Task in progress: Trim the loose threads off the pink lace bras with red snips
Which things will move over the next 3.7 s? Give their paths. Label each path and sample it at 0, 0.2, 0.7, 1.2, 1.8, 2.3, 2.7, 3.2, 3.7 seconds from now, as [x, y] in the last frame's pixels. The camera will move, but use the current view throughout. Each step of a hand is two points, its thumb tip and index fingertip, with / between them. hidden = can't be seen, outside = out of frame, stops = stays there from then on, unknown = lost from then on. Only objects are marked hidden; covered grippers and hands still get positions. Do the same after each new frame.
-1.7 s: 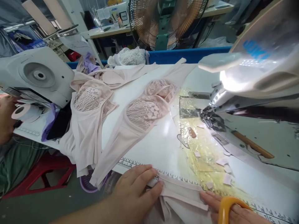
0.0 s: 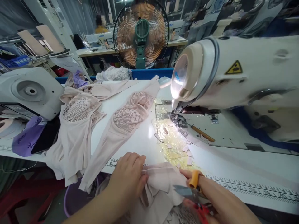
red and orange snips: [196, 198] [206, 192] outside hidden outside outside outside outside outside
pink lace bra: [161, 202] [168, 207] outside hidden outside outside outside outside outside
left hand: [142, 173]/[147, 162] [141, 173]/[144, 177] outside/[156, 218] unknown
right hand: [196, 199]/[183, 184] [192, 186]/[202, 196] outside/[212, 221] unknown

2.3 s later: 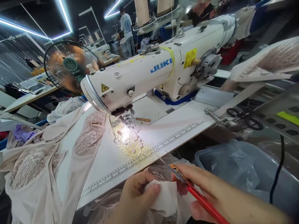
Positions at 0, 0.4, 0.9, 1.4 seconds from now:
red and orange snips: [201, 188] [194, 176] [194, 181] [196, 182]
pink lace bra: [161, 204] [160, 193] [158, 192] [160, 190]
left hand: [161, 184]/[158, 189] [156, 177]/[153, 183] [155, 173]/[151, 178] [157, 173]/[153, 175]

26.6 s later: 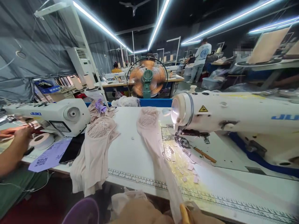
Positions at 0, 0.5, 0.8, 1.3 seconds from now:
red and orange snips: hidden [214, 213] [215, 217] [195, 209]
pink lace bra: [131, 200] outside outside outside
left hand: outside [132, 198]/[120, 203] unknown

